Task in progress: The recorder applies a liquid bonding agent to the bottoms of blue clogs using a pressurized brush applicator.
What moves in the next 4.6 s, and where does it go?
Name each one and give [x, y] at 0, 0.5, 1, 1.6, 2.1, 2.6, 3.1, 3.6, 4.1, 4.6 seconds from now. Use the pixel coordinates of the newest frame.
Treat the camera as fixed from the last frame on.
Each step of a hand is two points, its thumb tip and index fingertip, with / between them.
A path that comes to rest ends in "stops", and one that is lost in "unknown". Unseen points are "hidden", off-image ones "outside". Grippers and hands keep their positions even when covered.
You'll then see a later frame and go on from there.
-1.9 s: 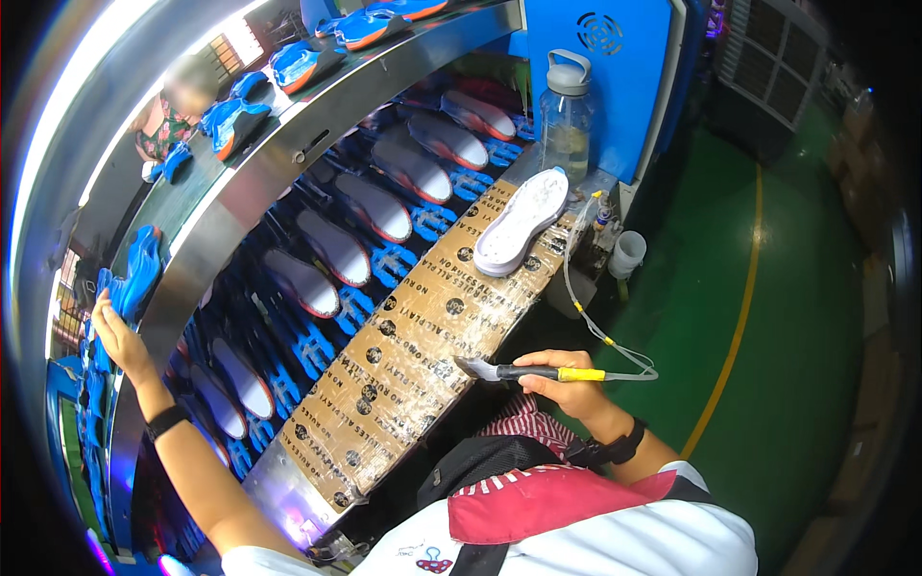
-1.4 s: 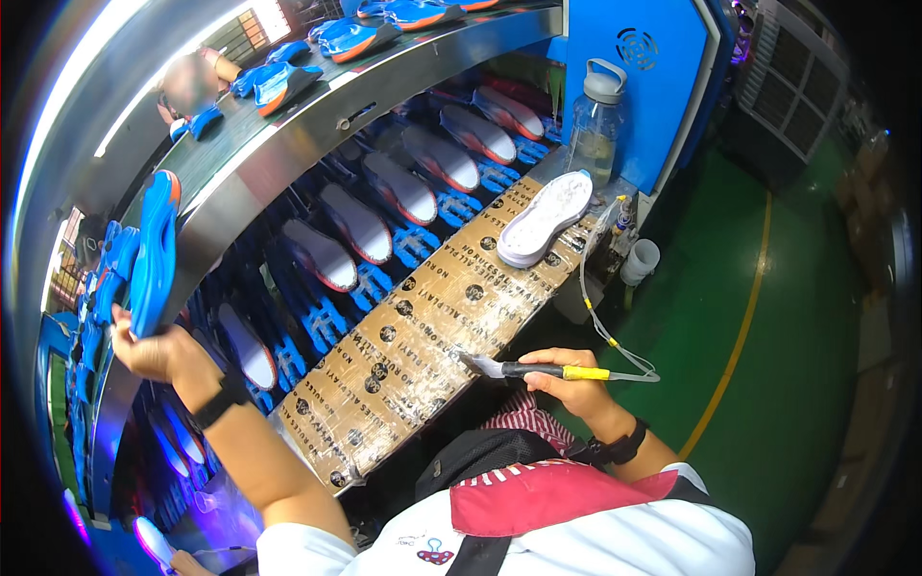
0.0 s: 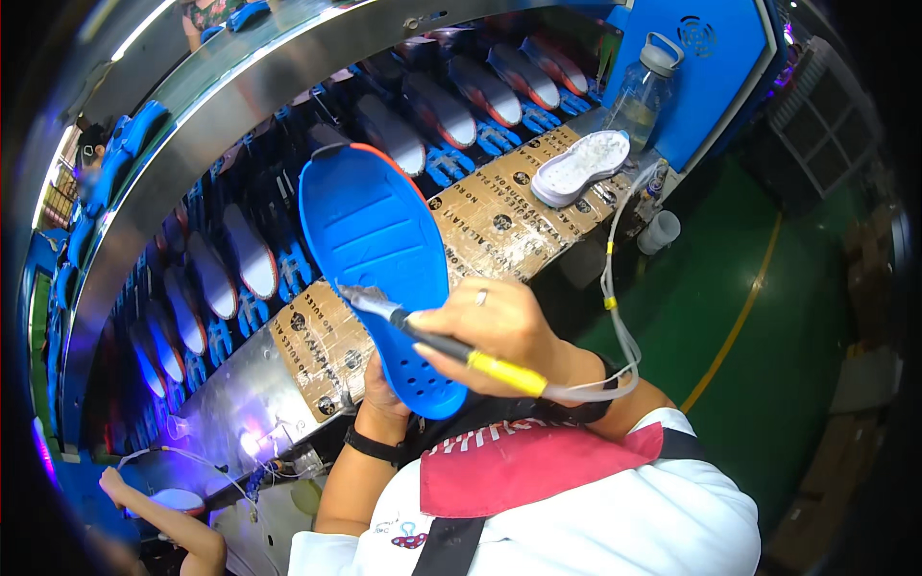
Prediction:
brush applicator with yellow-taped handle: [449, 347] [431, 409] [436, 394] [445, 394] [465, 407] [469, 381] [486, 353] [469, 354] [401, 343] [371, 376]
blue clog sole with orange trim: [382, 274] [312, 277] [274, 269] [431, 277] [426, 333] [400, 325] [326, 337] [347, 355] [340, 306] [339, 289]
left hand: [372, 351]/[412, 313] [311, 323]/[388, 282] [272, 323]/[346, 273] [359, 304]/[387, 303] [373, 327]/[390, 337] [348, 333]/[373, 339] [309, 357]/[347, 325] [307, 394]/[360, 360] [294, 374]/[338, 315] [319, 371]/[356, 321]
right hand: [426, 346]/[420, 325] [417, 417]/[402, 395] [419, 415]/[399, 385] [432, 415]/[417, 395] [462, 426]/[447, 408] [462, 398]/[447, 381] [472, 376]/[459, 347] [455, 372]/[444, 345] [372, 352]/[370, 332] [349, 372]/[341, 352]

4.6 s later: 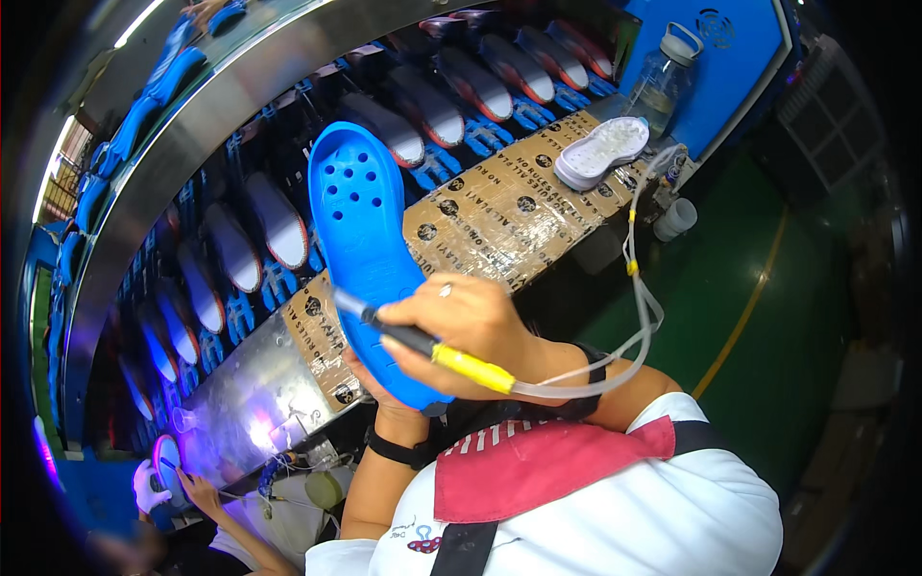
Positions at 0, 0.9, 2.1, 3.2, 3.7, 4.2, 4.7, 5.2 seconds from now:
brush applicator with yellow-taped handle: [421, 341] [443, 400] [471, 409] [475, 393] [522, 298] [600, 286] [634, 281] [618, 283]
blue clog sole with orange trim: [369, 262] [321, 257] [410, 282] [401, 342] [434, 318] [405, 117] outside outside
blue clog sole with orange trim: hidden hidden hidden hidden hidden [192, 42] [192, 42] [179, 58]
left hand: [346, 347]/[385, 295] [287, 339]/[354, 255] [308, 313]/[361, 272] [321, 321]/[354, 315] [353, 337]/[402, 308] [299, 152]/[400, 103] outside [194, 65]/[181, 38]
right hand: [395, 339]/[390, 316] [427, 418]/[403, 392] [459, 427]/[438, 415] [471, 407]/[453, 397] [496, 309]/[490, 290] [581, 301]/[581, 274] [621, 287]/[617, 265] [609, 293]/[602, 272]

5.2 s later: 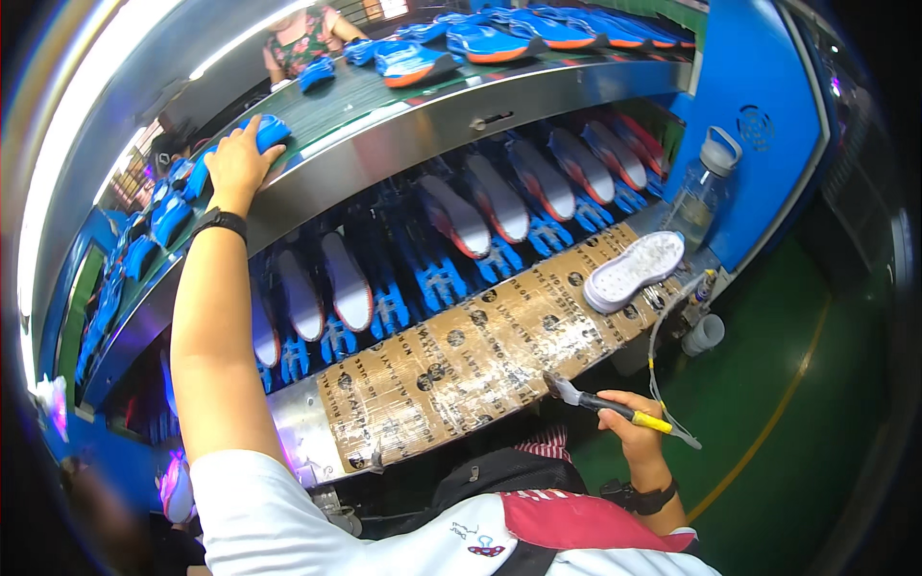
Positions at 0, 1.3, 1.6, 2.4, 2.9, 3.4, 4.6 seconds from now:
brush applicator with yellow-taped handle: [611, 408] [557, 430] [559, 422] [451, 465] [432, 505] [435, 497] [451, 504]
blue clog sole with orange trim: [256, 140] [205, 233] [296, 323] [415, 399] [369, 382] [317, 383] [445, 428]
left hand: [271, 146]/[259, 115] [187, 267]/[227, 217] [284, 357]/[349, 324] [403, 449]/[446, 416] [370, 421]/[435, 403] [325, 411]/[371, 378] [411, 420]/[426, 430]
right hand: [600, 415]/[599, 395] [545, 438]/[541, 419] [539, 428]/[533, 409] [431, 467]/[423, 453] [422, 493]/[412, 478] [414, 511]/[401, 488] [441, 511]/[434, 499]

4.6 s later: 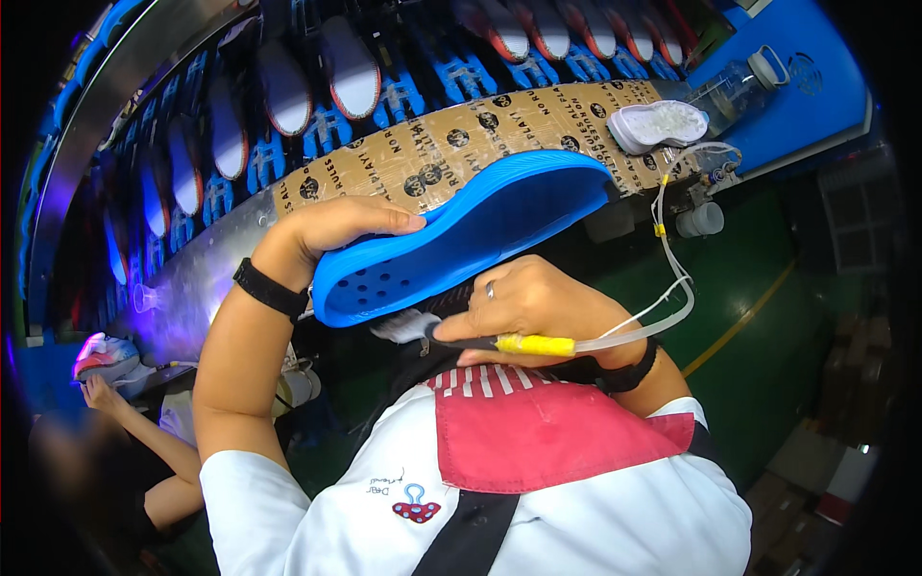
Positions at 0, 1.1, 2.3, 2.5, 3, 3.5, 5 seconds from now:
brush applicator with yellow-taped handle: [478, 343] [519, 280] [388, 242] [427, 222] [390, 327] [436, 339] [463, 362]
blue clog sole with orange trim: [458, 238] [323, 171] [388, 157] [367, 154] [333, 135] [286, 140] [446, 224]
left hand: [419, 219]/[429, 240] [295, 209]/[344, 185] [323, 247]/[377, 196] [318, 239]/[370, 193] [287, 244]/[382, 160] [245, 251]/[342, 148] [331, 204]/[394, 200]
right hand: [462, 354]/[455, 335] [496, 302]/[490, 267] [381, 217]/[385, 187] [388, 216]/[396, 180] [374, 326]/[358, 298] [408, 357]/[395, 320] [442, 386]/[423, 364]

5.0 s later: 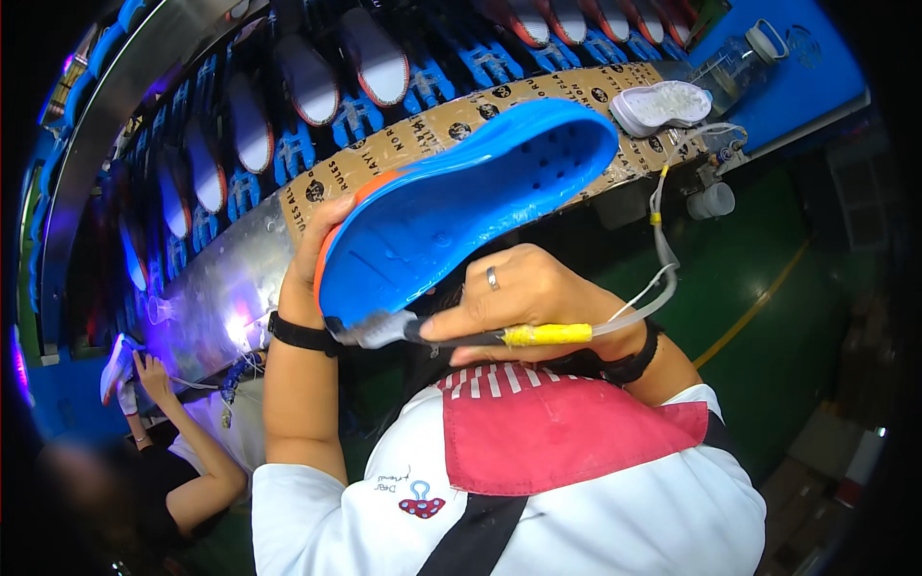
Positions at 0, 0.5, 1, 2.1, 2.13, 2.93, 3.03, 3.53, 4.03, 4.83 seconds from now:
brush applicator with yellow-taped handle: [475, 337] [473, 336] [481, 292] [651, 225] [650, 226] [635, 236] [634, 237] [621, 236] [497, 321] [478, 342]
blue clog sole with orange trim: [454, 209] [435, 244] [422, 241] outside outside outside outside outside outside hidden
blue clog sole with orange trim: hidden hidden hidden hidden hidden [173, 4] outside [400, 121] [418, 168] [318, 171]
left hand: [341, 194]/[402, 188] [343, 204]/[387, 206] [337, 234]/[380, 220] outside outside [98, 97]/[140, 40] [127, 60]/outside [353, 178]/[440, 149] [405, 269]/[458, 216] [302, 244]/[404, 184]
right hand: [456, 362]/[436, 340] [465, 351]/[448, 332] [468, 314]/[456, 284] [629, 232]/[631, 206] [630, 232]/[631, 207] [616, 248]/[614, 218] [618, 248]/[613, 219] [585, 249]/[580, 208] [467, 310]/[460, 279] [447, 350]/[439, 318]

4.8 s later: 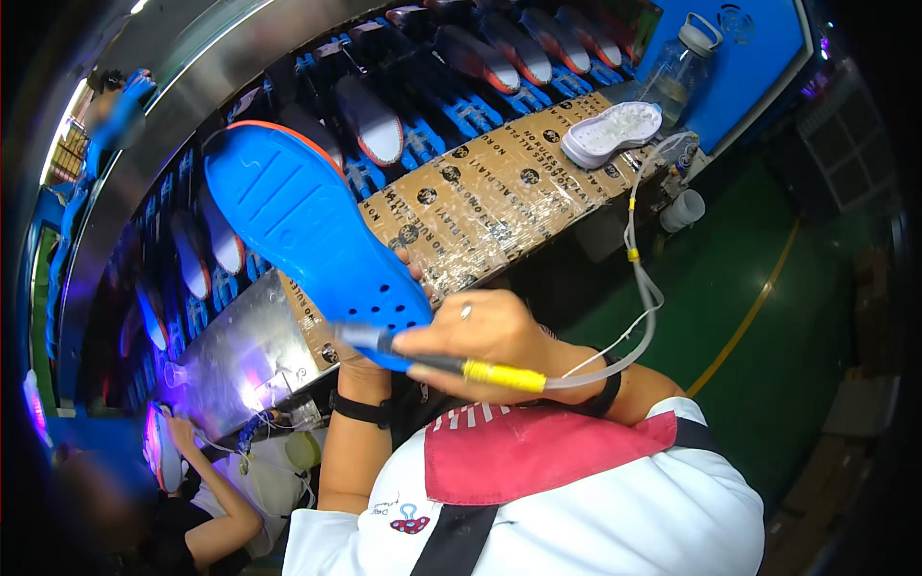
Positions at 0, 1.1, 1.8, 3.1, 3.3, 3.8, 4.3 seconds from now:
brush applicator with yellow-taped handle: [439, 360] [442, 374] [455, 370] [399, 297] [381, 262] [358, 354] [386, 373]
blue clog sole with orange trim: [314, 242] [435, 243] [416, 304] [348, 276] [361, 263] [336, 243] [303, 240]
left hand: [307, 299]/[383, 246] [354, 269]/[384, 263] [376, 297]/[395, 307] [294, 324]/[345, 273] [302, 325]/[384, 266] [303, 319]/[374, 248] [276, 316]/[339, 234]
right hand: [419, 370]/[405, 342] [435, 391]/[422, 375] [452, 383]/[428, 371] [370, 306]/[366, 287] [362, 254]/[361, 232] [360, 342]/[337, 321] [369, 395]/[343, 366]

